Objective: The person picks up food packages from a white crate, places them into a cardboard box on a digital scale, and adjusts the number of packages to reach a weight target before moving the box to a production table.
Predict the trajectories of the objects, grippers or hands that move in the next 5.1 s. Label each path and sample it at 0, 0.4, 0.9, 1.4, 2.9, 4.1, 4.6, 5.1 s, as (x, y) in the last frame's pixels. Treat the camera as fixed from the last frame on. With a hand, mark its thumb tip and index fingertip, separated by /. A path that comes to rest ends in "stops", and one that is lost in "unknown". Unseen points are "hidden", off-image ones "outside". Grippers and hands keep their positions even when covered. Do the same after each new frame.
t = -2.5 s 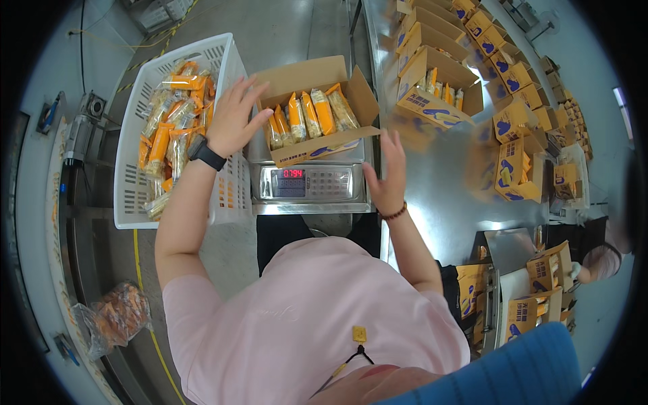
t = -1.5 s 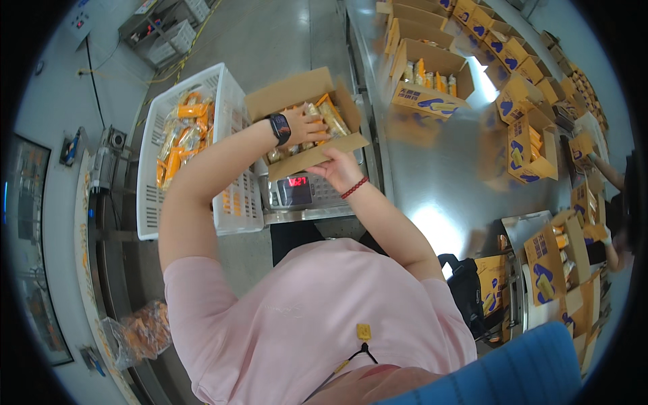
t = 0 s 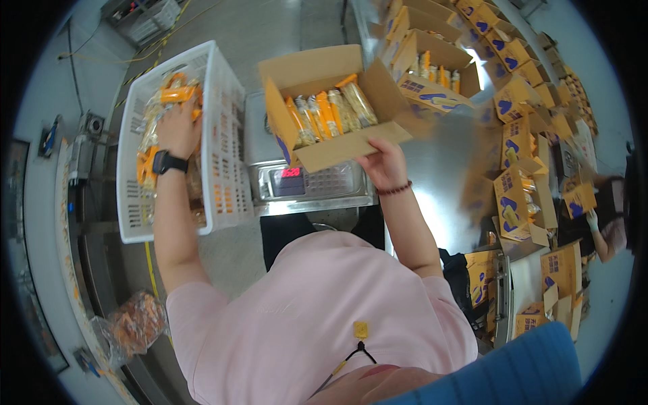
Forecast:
open yellow cardboard snack box: (329, 109) (430, 103) (435, 80) stops
open yellow cardboard snack box: hidden hidden (556, 310) (531, 298) (291, 123) (291, 123) (294, 120) (393, 133)
left hand: (200, 116)/(192, 98) (198, 122)/(194, 109) (196, 117)/(192, 101) (193, 115)/(190, 100) (256, 128)/(277, 107) (201, 111)/(181, 87) (246, 88)/(243, 58) (396, 143)/(417, 140)
right hand: (373, 136)/(366, 129) (417, 122)/(413, 115) (517, 161)/(535, 154) (553, 309)/(555, 301) (339, 155)/(355, 137) (349, 157)/(359, 153) (320, 142)/(314, 132) (405, 181)/(408, 164)

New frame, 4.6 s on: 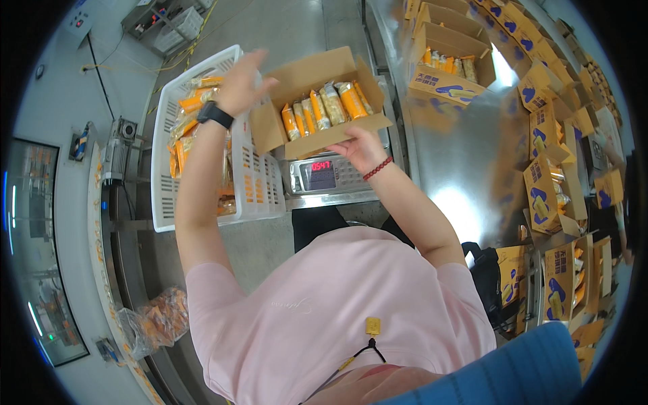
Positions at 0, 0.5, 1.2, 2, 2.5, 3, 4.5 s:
open yellow cardboard snack box: (320, 106) (410, 113) (455, 28) stops
open yellow cardboard snack box: hidden (571, 257) (571, 257) (337, 88) (458, 72) stops
left hand: (270, 81)/(264, 54) (419, 120)/(439, 115) (205, 136)/(195, 117) (214, 149)/(200, 129) (214, 149)/(197, 130) (189, 138)/(175, 122) (222, 113)/(211, 91)
right hand: (346, 127)/(340, 119) (432, 159)/(433, 143) (557, 188)/(574, 179) (363, 125)/(344, 107) (397, 185)/(412, 161) (360, 126)/(351, 126) (568, 272)/(593, 265)

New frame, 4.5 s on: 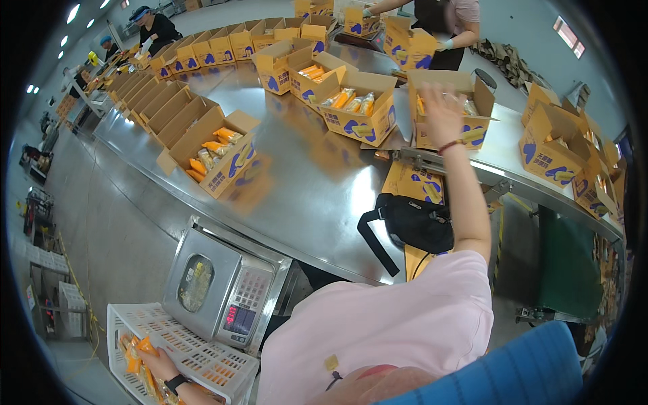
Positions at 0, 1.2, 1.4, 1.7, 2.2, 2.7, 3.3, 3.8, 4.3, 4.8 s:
open yellow cardboard snack box: (451, 109) (180, 285) (180, 285) (180, 285) (180, 285) (180, 285) (181, 285) (201, 240) (226, 170) (206, 157)
orange and clear snack packet: hidden hidden hidden hidden (185, 262) (135, 346) hidden hidden hidden hidden
orange and clear snack packet: hidden hidden hidden hidden hidden hidden hidden (195, 246) (166, 332) (186, 334)
left hand: (156, 351)/(135, 345) (145, 351)/(122, 350) (150, 347)/(127, 344) (154, 344)/(132, 338) (192, 281)/(193, 252) (145, 349)/(124, 338) (165, 332)/(143, 313) (209, 267)/(211, 252) (176, 334)/(159, 322) (190, 339)/(179, 326)
right hand: (425, 117)/(427, 85) (265, 261)/(247, 247) (279, 259)/(272, 235) (205, 274)/(205, 271) (217, 295)/(214, 288) (251, 270)/(254, 260) (200, 280)/(200, 285) (237, 248)/(228, 242) (224, 187)/(222, 186) (354, 104)/(352, 77)

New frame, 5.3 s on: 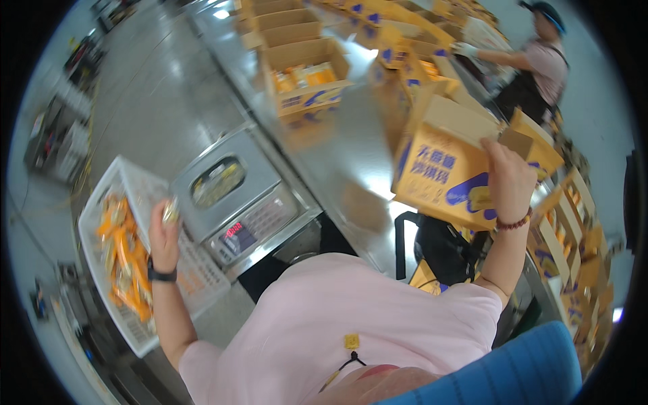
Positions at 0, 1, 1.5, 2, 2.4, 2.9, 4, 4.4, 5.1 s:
open yellow cardboard snack box: (458, 167) (212, 176) (212, 176) (219, 176) (309, 123) (313, 77) (310, 71) stops
open yellow cardboard snack box: hidden hidden hidden (519, 189) (519, 189) (519, 189) (211, 171) (191, 188) (191, 188)
orange and clear snack packet: (170, 213) (130, 238) (107, 246) (167, 183) (183, 201) (177, 213) (129, 217) (124, 225) (150, 226)
orange and clear snack packet: hidden hidden hidden hidden (202, 200) (188, 212) (140, 192) (139, 197) (182, 199)
left hand: (171, 220)/(168, 202) (134, 238)/(121, 235) (113, 242)/(95, 239) (199, 211)/(207, 195) (191, 195)/(188, 176) (182, 220)/(177, 198) (143, 213)/(121, 198) (134, 219)/(112, 206) (176, 228)/(151, 201)
right hand: (492, 156)/(486, 146) (327, 219)/(329, 193) (234, 173)/(230, 178) (239, 190)/(231, 190) (334, 153)/(326, 151) (308, 92)/(307, 91) (250, 187)/(233, 180) (279, 203)/(269, 182) (198, 239)/(177, 195)

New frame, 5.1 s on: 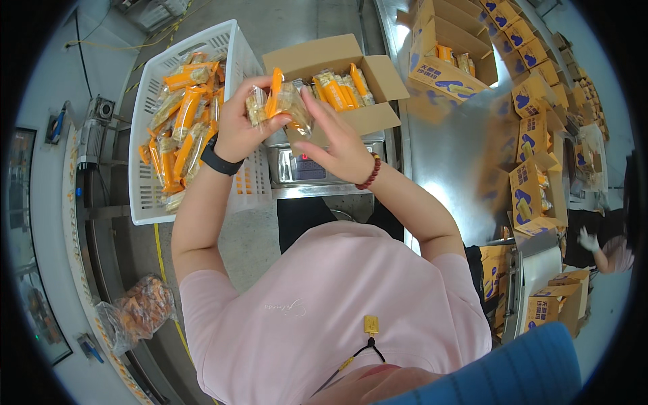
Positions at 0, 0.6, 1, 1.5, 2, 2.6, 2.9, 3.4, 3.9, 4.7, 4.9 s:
open yellow cardboard snack box: (332, 89) (332, 89) (333, 95) (434, 98) (459, 70) stops
open yellow cardboard snack box: hidden hidden hidden (580, 247) (580, 247) (559, 254) (402, 102) (328, 96) (328, 96) (456, 133) (455, 111)
orange and clear snack packet: (256, 104) (234, 81) (269, 66) (267, 97) (243, 108) (286, 119) (266, 94) (256, 91) (259, 97) (379, 138) (284, 129)
orange and clear snack packet: (285, 99) (351, 80) (351, 80) hidden hidden hidden hidden hidden hidden hidden hidden
orange and clear snack packet: hidden hidden hidden hidden hidden hidden hidden hidden hidden (408, 139) (311, 122)
left hand: (289, 121)/(274, 80) (251, 89)/(230, 60) (277, 96)/(272, 65) (282, 115)/(266, 81) (256, 116)/(241, 83) (295, 133)/(289, 93) (280, 105)/(269, 72) (270, 102)/(253, 71) (281, 108)/(267, 70) (387, 132)/(414, 117) (302, 134)/(306, 107)
right hand: (302, 145)/(309, 90) (406, 102)/(434, 86) (372, 116)/(364, 114) (443, 142)/(439, 135) (461, 109)/(471, 105) (575, 269)/(577, 253) (422, 143)/(414, 128) (386, 179)/(402, 158) (365, 121)/(353, 119) (450, 170)/(447, 158) (433, 130)/(430, 124)

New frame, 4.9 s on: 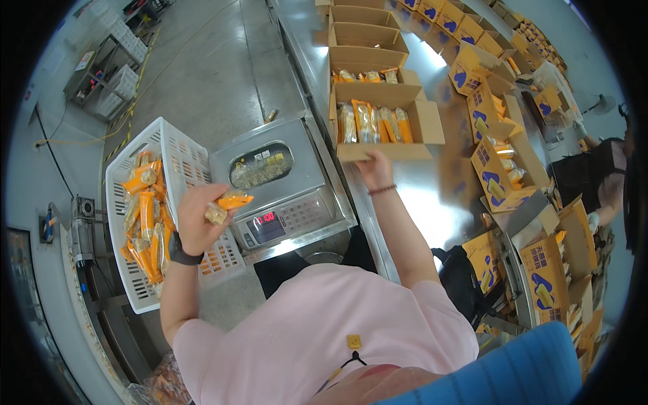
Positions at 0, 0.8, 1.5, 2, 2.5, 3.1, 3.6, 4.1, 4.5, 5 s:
open yellow cardboard snack box: (381, 124) (374, 73) stops
open yellow cardboard snack box: (552, 271) (555, 252) (249, 154) (254, 161) (254, 161) (254, 161) (254, 161) (254, 161) (249, 159) (369, 110)
orange and clear snack packet: (216, 214) (215, 197) (126, 189) hidden hidden hidden hidden hidden hidden hidden
orange and clear snack packet: (235, 200) (232, 188) (138, 176) hidden hidden hidden hidden hidden hidden hidden
orange and clear snack packet: hidden hidden hidden hidden hidden hidden (265, 159) (174, 167) (131, 244) hidden
left hand: (232, 211)/(225, 191) (227, 197)/(221, 180) (139, 187)/(110, 179) (150, 183)/(128, 165) (226, 179)/(254, 164) (207, 184)/(233, 155) (242, 193)/(265, 178) (166, 179)/(171, 136) (143, 255)/(116, 217) (158, 209)/(141, 179)
right hand: (368, 150)/(363, 145) (550, 244)/(551, 241) (269, 194)/(261, 189) (358, 218)/(371, 196) (360, 231)/(369, 209) (360, 235)/(368, 210) (395, 220)/(415, 203) (387, 220)/(406, 193) (274, 170)/(270, 168) (371, 130)/(369, 124)

